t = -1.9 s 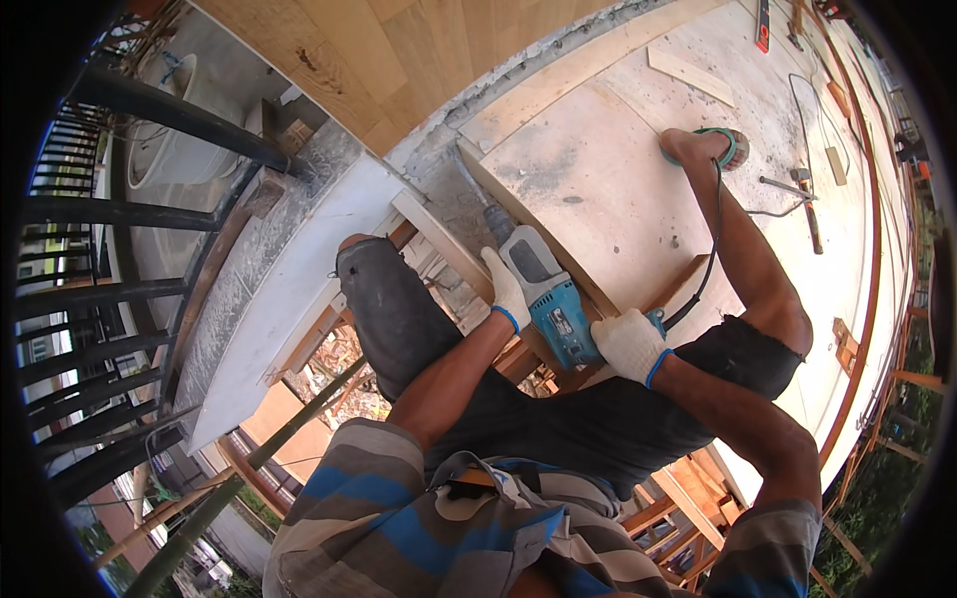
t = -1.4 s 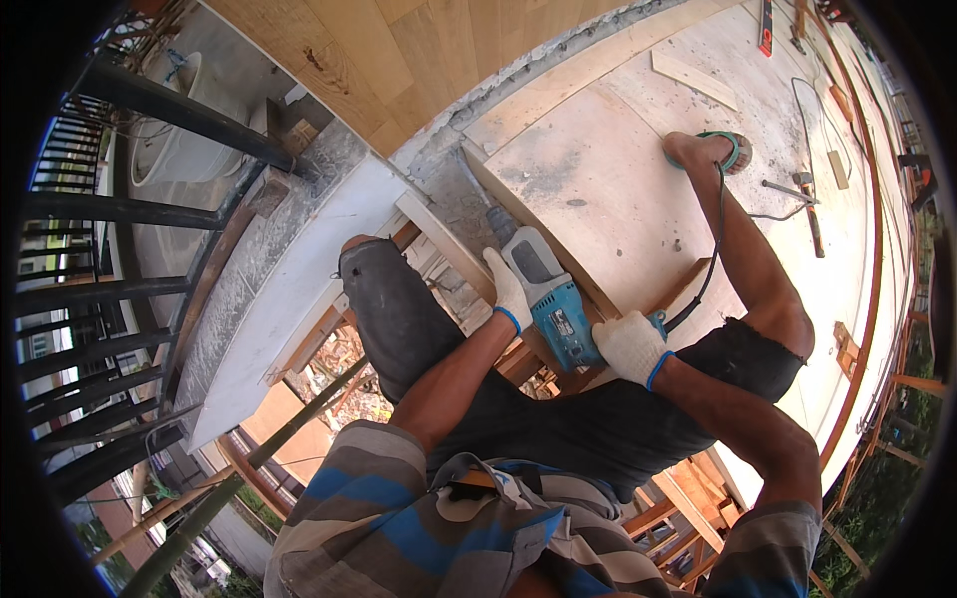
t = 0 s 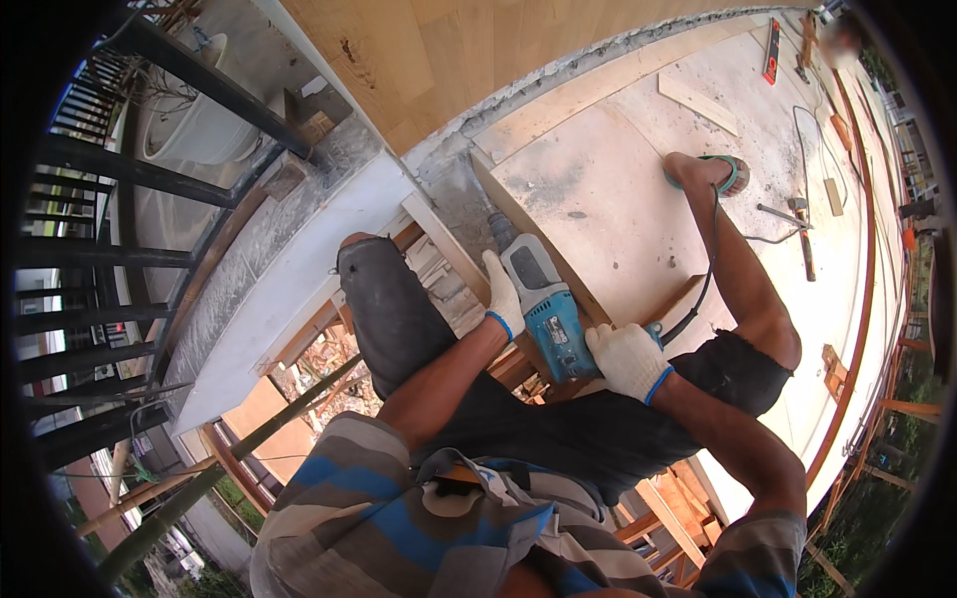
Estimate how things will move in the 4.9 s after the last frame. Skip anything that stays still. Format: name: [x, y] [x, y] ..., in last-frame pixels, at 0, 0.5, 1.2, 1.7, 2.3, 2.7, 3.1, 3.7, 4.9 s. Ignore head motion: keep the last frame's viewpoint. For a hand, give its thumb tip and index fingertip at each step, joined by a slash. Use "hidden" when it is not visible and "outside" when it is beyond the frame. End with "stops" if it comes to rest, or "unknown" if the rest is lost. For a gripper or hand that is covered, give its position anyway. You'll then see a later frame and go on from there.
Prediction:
teal and gray corded rotary hammer drill: [549, 308] [542, 310] [513, 296] [483, 285] [485, 306] [509, 332] [504, 332] [505, 329] [504, 304]
left hand: [483, 248]/[535, 251] [477, 244]/[540, 247] [453, 240]/[526, 249] [419, 239]/[513, 238] [421, 241]/[498, 247] [444, 266]/[515, 271] [450, 266]/[514, 269] [457, 266]/[515, 266] [449, 246]/[519, 247]
right hand: [602, 360]/[604, 347] [603, 393]/[606, 357] [571, 401]/[572, 338] [532, 398]/[537, 331] [517, 416]/[534, 347] [547, 433]/[558, 367] [549, 427]/[555, 367] [553, 424]/[558, 365] [546, 401]/[553, 343]

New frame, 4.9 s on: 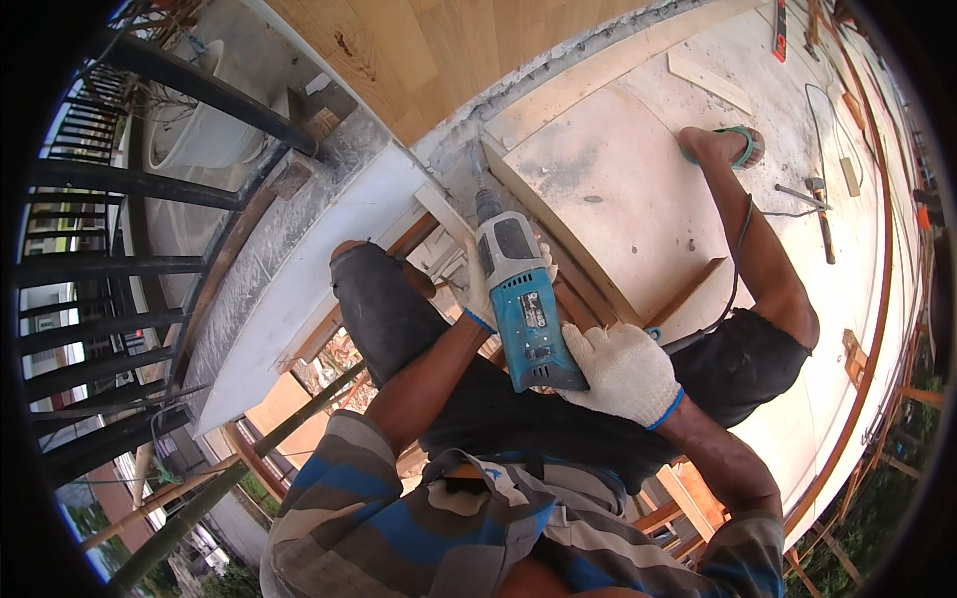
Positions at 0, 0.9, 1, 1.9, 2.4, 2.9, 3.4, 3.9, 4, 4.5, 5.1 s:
teal and gray corded rotary hammer drill: [522, 292] [532, 315] [531, 316] [529, 309] [527, 287] [496, 255] [486, 260] [505, 292] [503, 290] [487, 284] [569, 303]
left hand: [464, 234]/[534, 233] [473, 255]/[537, 254] [470, 254]/[534, 251] [461, 248]/[527, 245] [455, 228]/[533, 226] [429, 210]/[519, 209] [417, 208]/[515, 209] [433, 238]/[507, 237] [434, 237]/[510, 237] [418, 221]/[503, 228] [464, 235]/[538, 229]
right hand: [565, 389]/[572, 330] [579, 411]/[582, 350] [578, 408]/[580, 347] [569, 402]/[582, 343] [562, 393]/[580, 335] [527, 371]/[555, 319] [517, 371]/[548, 329] [542, 405]/[559, 344] [542, 405]/[560, 345] [522, 393]/[542, 339] [637, 390]/[640, 333]

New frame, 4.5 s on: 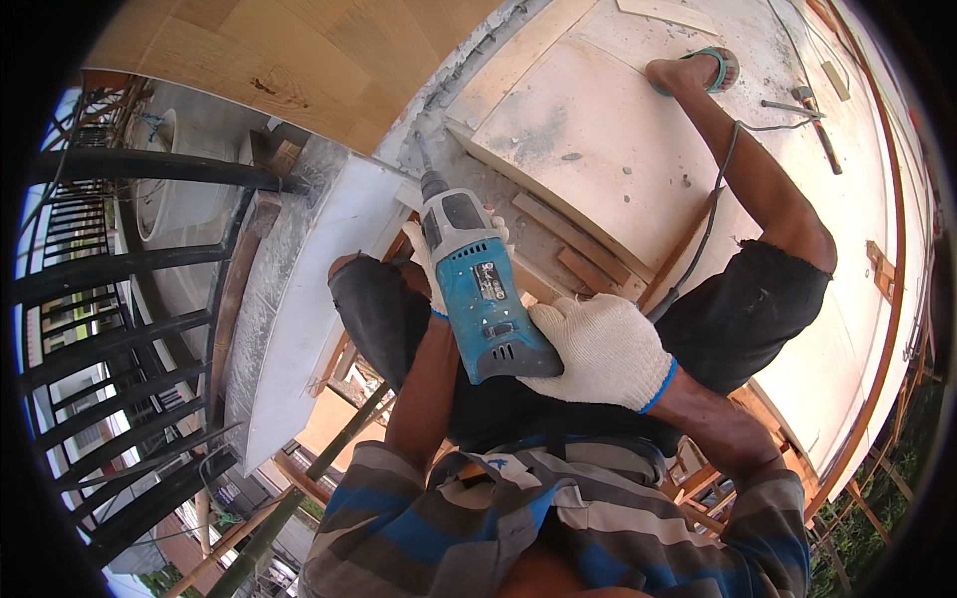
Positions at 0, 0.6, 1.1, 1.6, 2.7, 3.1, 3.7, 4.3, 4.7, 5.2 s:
teal and gray corded rotary hammer drill: [476, 269] [563, 271] [524, 240] [464, 254] [515, 275] [509, 278] [507, 299] [521, 302] [562, 254] [542, 225]
left hand: [399, 223]/[484, 209] [442, 227]/[520, 202] [412, 215]/[506, 181] [390, 215]/[470, 177] [457, 200]/[495, 186] [447, 206]/[488, 196] [455, 231]/[492, 225] [457, 234]/[499, 226] [474, 202]/[527, 189] [474, 186]/[511, 167]
right hand: [528, 373]/[540, 314] [650, 349]/[642, 287] [616, 326]/[621, 265] [540, 339]/[541, 289] [583, 345]/[593, 314] [571, 352]/[582, 321] [578, 365]/[575, 337] [602, 375]/[593, 322] [654, 338]/[654, 274] [642, 318]/[642, 244]

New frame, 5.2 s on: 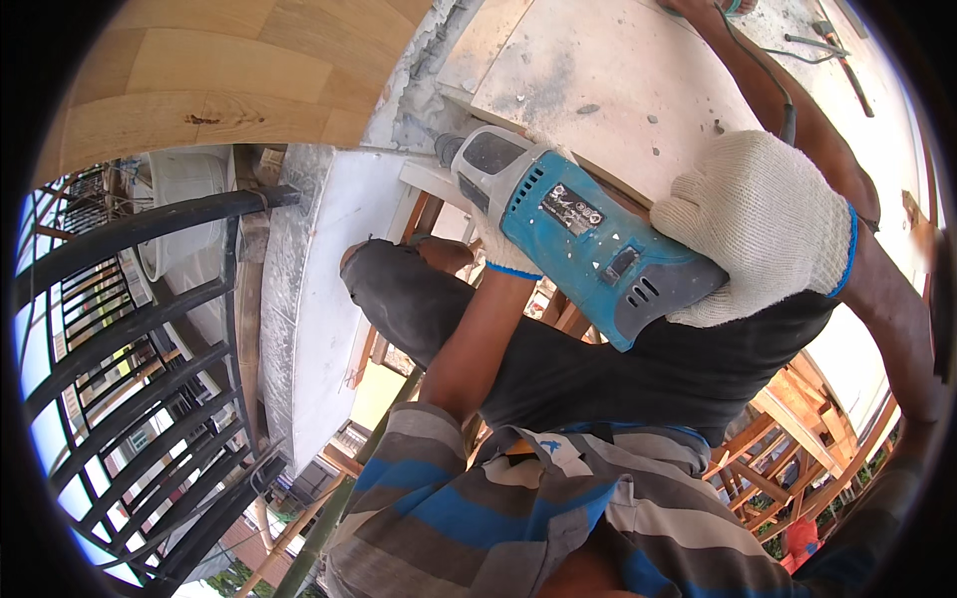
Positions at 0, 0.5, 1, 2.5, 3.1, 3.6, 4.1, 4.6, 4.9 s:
teal and gray corded rotary hammer drill: [553, 203] [505, 270] [465, 295] [565, 276] [559, 270] [551, 260] [563, 273] [580, 263] [579, 260]
left hand: [470, 166]/[507, 138] [439, 202]/[486, 179] [410, 219]/[463, 193] [491, 214]/[537, 193] [480, 209]/[530, 187] [447, 214]/[525, 177] [474, 213]/[542, 186] [508, 197]/[555, 182] [507, 194]/[553, 178]
right hand: [681, 306]/[674, 217] [613, 371]/[629, 306] [575, 393]/[560, 356] [642, 352]/[639, 299] [629, 346]/[633, 297] [634, 369]/[627, 290] [643, 371]/[632, 295] [661, 347]/[649, 284] [659, 339]/[649, 278]

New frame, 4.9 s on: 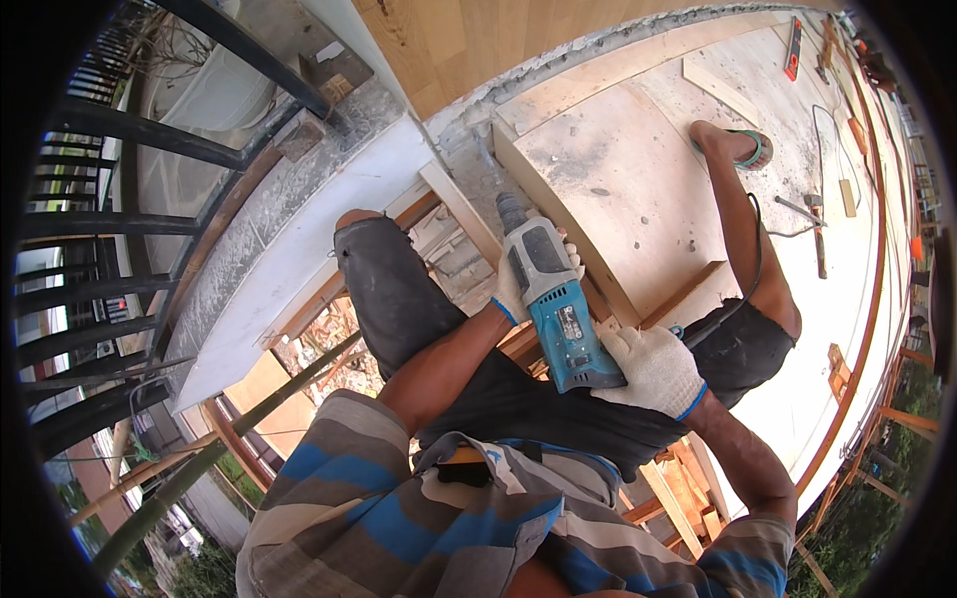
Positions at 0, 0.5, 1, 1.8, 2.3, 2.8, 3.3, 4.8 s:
teal and gray corded rotary hammer drill: [556, 305] [555, 301] [540, 293] [561, 287] [570, 285] [571, 288] [581, 282] [585, 283]
left hand: [517, 228]/[562, 233] [512, 225]/[560, 230] [495, 218]/[550, 224] [503, 223]/[556, 226] [514, 224]/[558, 221] [524, 217]/[559, 216] [516, 213]/[558, 214] [507, 224]/[561, 222]
right hand: [600, 393]/[610, 339] [599, 386]/[610, 342] [579, 379]/[593, 340] [603, 367]/[616, 332] [617, 346]/[619, 318] [668, 301]/[697, 275] [733, 333]/[692, 301] [717, 312]/[682, 299]

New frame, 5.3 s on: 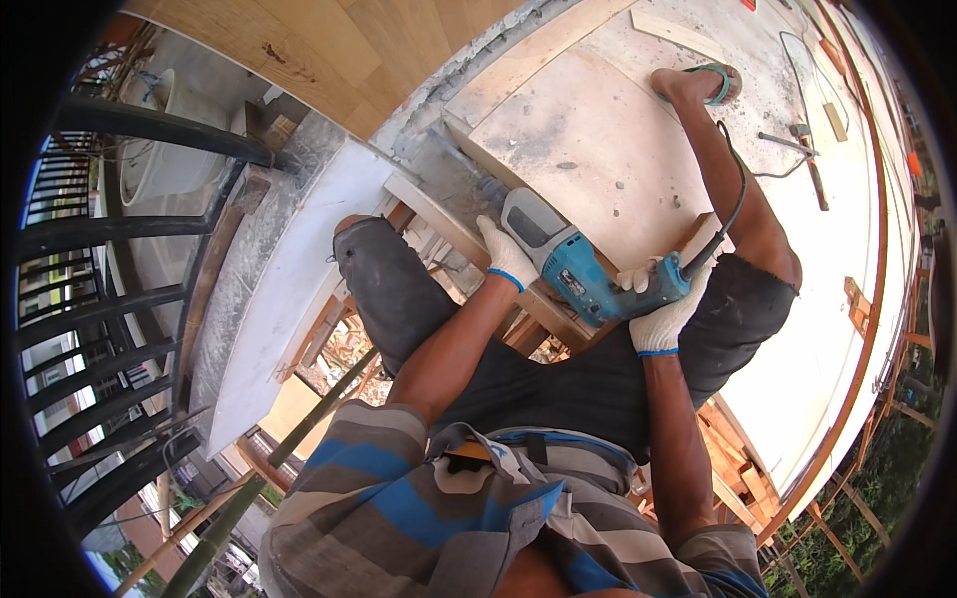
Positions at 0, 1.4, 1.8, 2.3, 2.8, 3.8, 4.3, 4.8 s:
right hand: [713, 266]/[670, 257] [699, 260]/[661, 258] [699, 259]/[664, 256] [698, 262]/[663, 260] [695, 260]/[658, 258] stops

